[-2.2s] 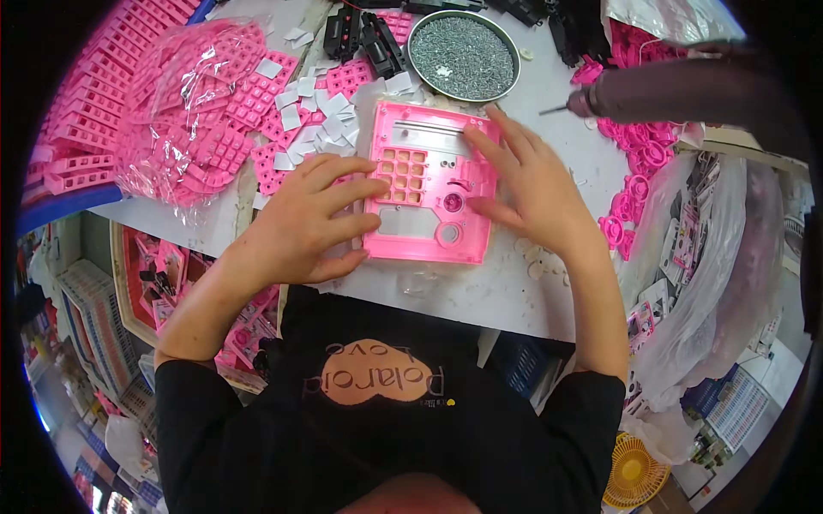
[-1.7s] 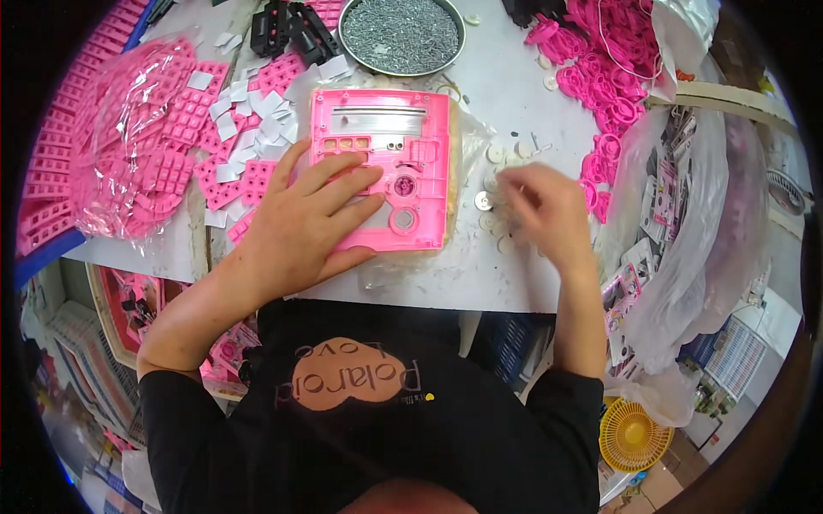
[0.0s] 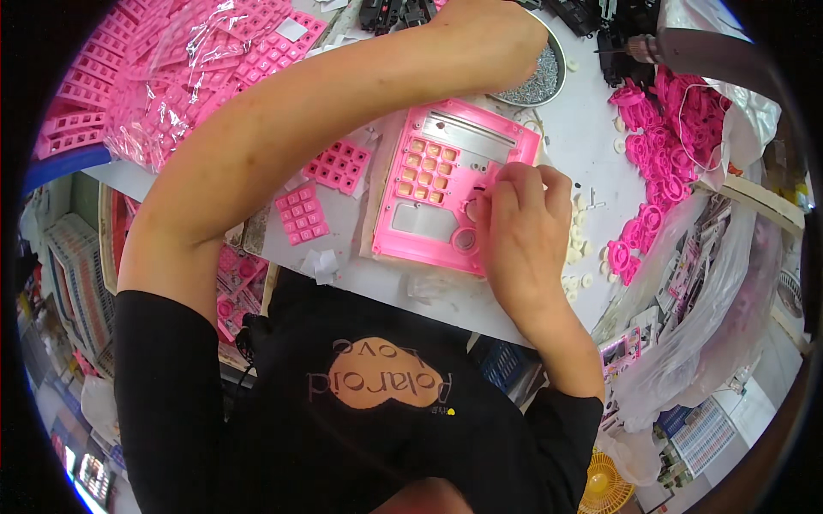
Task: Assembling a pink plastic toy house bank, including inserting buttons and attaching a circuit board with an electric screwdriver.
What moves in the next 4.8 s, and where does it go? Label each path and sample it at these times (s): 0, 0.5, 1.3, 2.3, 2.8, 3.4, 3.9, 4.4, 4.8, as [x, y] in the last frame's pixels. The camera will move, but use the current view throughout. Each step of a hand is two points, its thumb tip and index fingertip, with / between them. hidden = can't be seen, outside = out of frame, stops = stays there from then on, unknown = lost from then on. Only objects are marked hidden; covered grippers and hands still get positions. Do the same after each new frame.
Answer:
grey electric screwdriver: [714, 54] [714, 54] [714, 54] [661, 345] [654, 302] [661, 240] [737, 194] [753, 214] [779, 190]
pink keypad button sheet: [379, 54] [379, 54] [379, 54] [379, 54] [379, 54] [379, 54] [379, 54] [386, 66] [367, 150]
left hand: [515, 58]/[499, 54] [508, 51]/[496, 49] [499, 56]/[493, 57] [467, 261]/[470, 248] [470, 243]/[473, 203] [446, 240]/[449, 227] [333, 33]/[330, 30] [372, 81]/[366, 58] [352, 141]/[338, 140]
right hand: [487, 202]/[495, 191] [489, 201]/[495, 194] [488, 203]/[498, 193] [619, 381]/[657, 301] [581, 269]/[609, 218] [594, 240]/[596, 158] [690, 151]/[740, 155] [670, 182]/[727, 181] [552, 245]/[648, 246]

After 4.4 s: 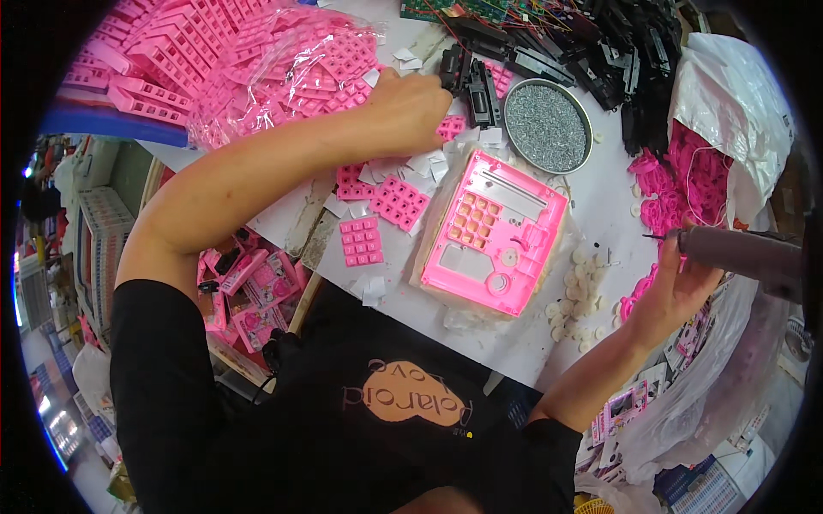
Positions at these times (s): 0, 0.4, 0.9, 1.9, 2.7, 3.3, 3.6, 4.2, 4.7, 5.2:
grey electric screwdriver: [743, 254] [758, 224] stops
pink keypad button sheet: [447, 126] [446, 191] [438, 260] [474, 221] stops
brown and green circuit board with wires: hidden hidden hidden hidden outside outside [507, 99] [427, 154] [425, 161] [426, 163]
left hand: [432, 137]/[429, 116] [425, 185]/[419, 181] [442, 253]/[431, 234] [348, 222]/[353, 197] outside outside [423, 193]/[421, 185] [410, 170]/[433, 151] [401, 177]/[422, 160] [409, 171]/[438, 142]
right hand: [673, 237]/[724, 232] [570, 285]/[644, 281] [449, 292]/[472, 241] [477, 269]/[491, 210] [437, 304]/[468, 222] [542, 194]/[539, 143] [529, 80]/[504, 70] [555, 157]/[512, 149] [525, 194]/[522, 194] [573, 240]/[568, 239]

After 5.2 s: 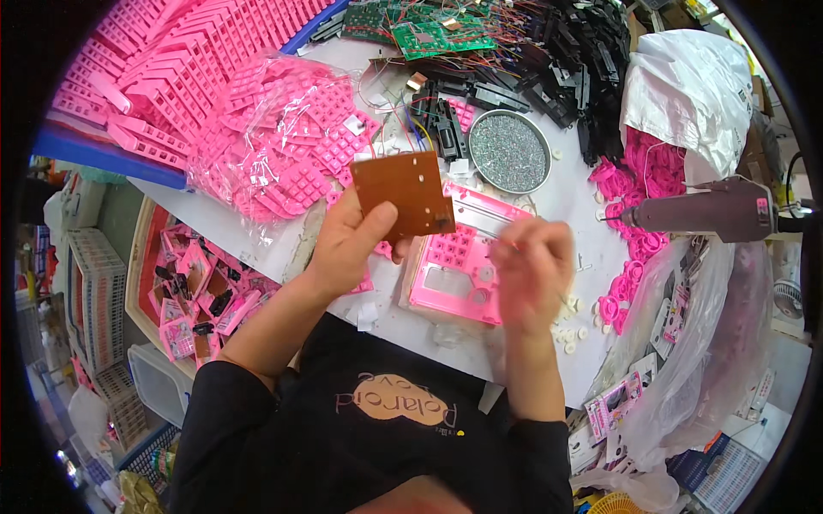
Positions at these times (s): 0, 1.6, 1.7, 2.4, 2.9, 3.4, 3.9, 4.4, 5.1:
grey electric screwdriver: [702, 213] [702, 213] [702, 213] [702, 213] [669, 170] [637, 318] [641, 313] [621, 249] [589, 247]
brown and green circuit board with wires: [403, 195] [452, 242] stops
left hand: [389, 205]/[411, 178] [398, 329]/[414, 280] [406, 317]/[417, 272] [426, 292]/[424, 260] [516, 143]/[510, 142] [477, 284]/[481, 272] [492, 280]/[498, 264] [506, 136]/[496, 135] [449, 263]/[451, 257]
right hand: [534, 245]/[530, 245] [459, 240]/[459, 212] [460, 240]/[460, 210] [563, 272]/[571, 248] [623, 155]/[628, 122] [586, 313]/[611, 244] [593, 307]/[614, 246] [542, 227]/[558, 184] [482, 224]/[501, 200]

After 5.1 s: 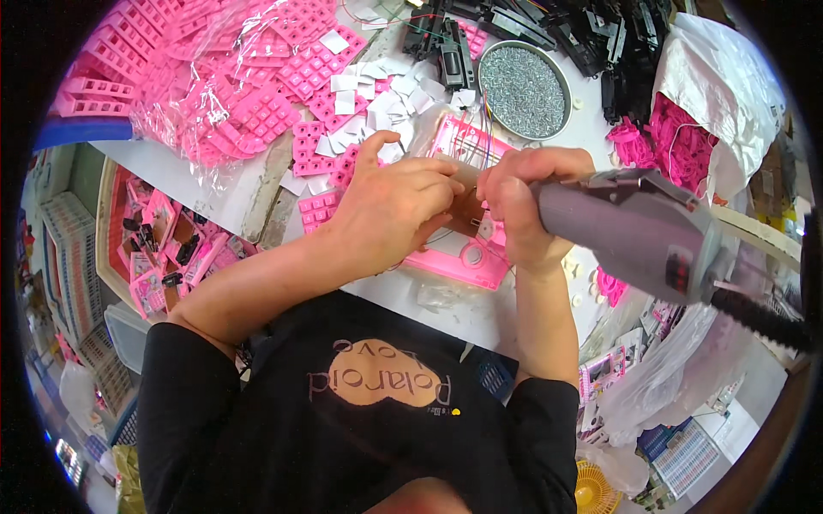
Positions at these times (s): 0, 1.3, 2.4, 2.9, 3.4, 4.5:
grey electric screwdriver: [611, 221] [582, 274] [617, 269] [612, 183] [590, 162] [736, 222]
left hand: [443, 213]/[446, 206] [399, 236]/[406, 229] [430, 215]/[426, 202] [392, 277]/[399, 236] [407, 242]/[415, 227] [410, 252]/[421, 238]
right hand: [497, 177]/[526, 150] [462, 240]/[496, 203] [517, 275]/[543, 185] [486, 148]/[512, 110] [453, 135]/[480, 108] [436, 257]/[446, 243]

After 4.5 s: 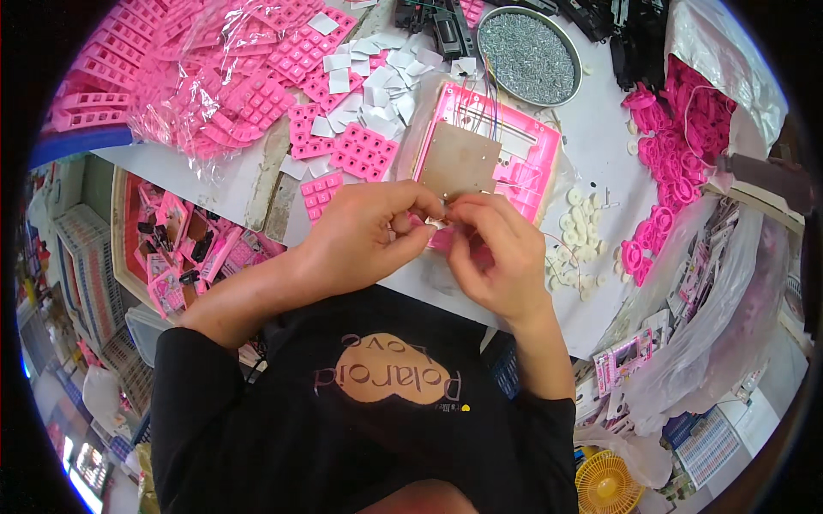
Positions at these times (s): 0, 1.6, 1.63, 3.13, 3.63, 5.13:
left hand: [419, 231]/[430, 216] [420, 148]/[433, 130] [428, 151]/[444, 133] [447, 237]/[443, 227] [420, 208]/[424, 195] [430, 209]/[439, 190]
right hand: [447, 235]/[456, 220] [464, 221]/[465, 215] [465, 222]/[466, 215] [478, 232]/[479, 232] [464, 231]/[475, 232] [444, 223]/[448, 210]

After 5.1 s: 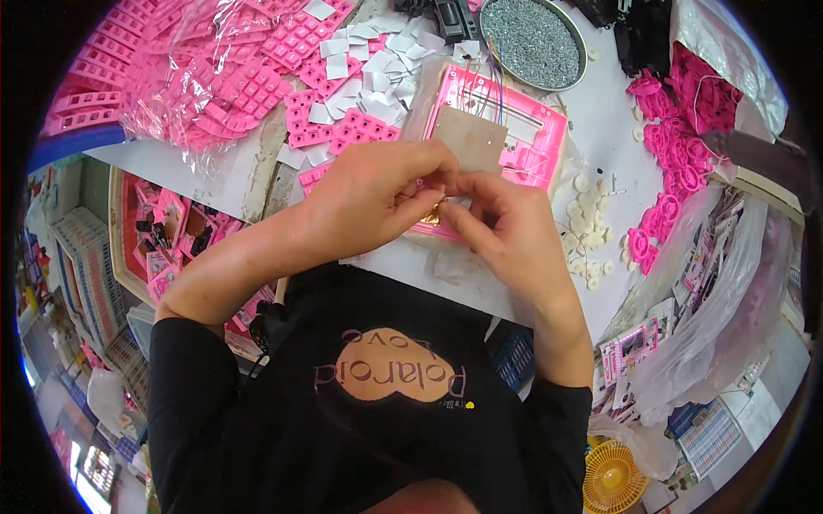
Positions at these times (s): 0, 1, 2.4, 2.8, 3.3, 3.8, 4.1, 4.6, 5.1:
left hand: [434, 197]/[443, 177] [406, 219]/[422, 205] [411, 224]/[429, 206] [412, 225]/[430, 207] [387, 209]/[409, 193] [405, 217]/[422, 202] [432, 229]/[448, 214] [457, 255]/[478, 242] [448, 256]/[495, 246]
right hand: [448, 211]/[452, 198] [444, 196]/[457, 192] [451, 195]/[461, 193] [456, 227]/[448, 191] [454, 253]/[442, 208] [453, 241]/[448, 199] [463, 247]/[464, 196] [511, 257]/[514, 243] [503, 256]/[514, 244]

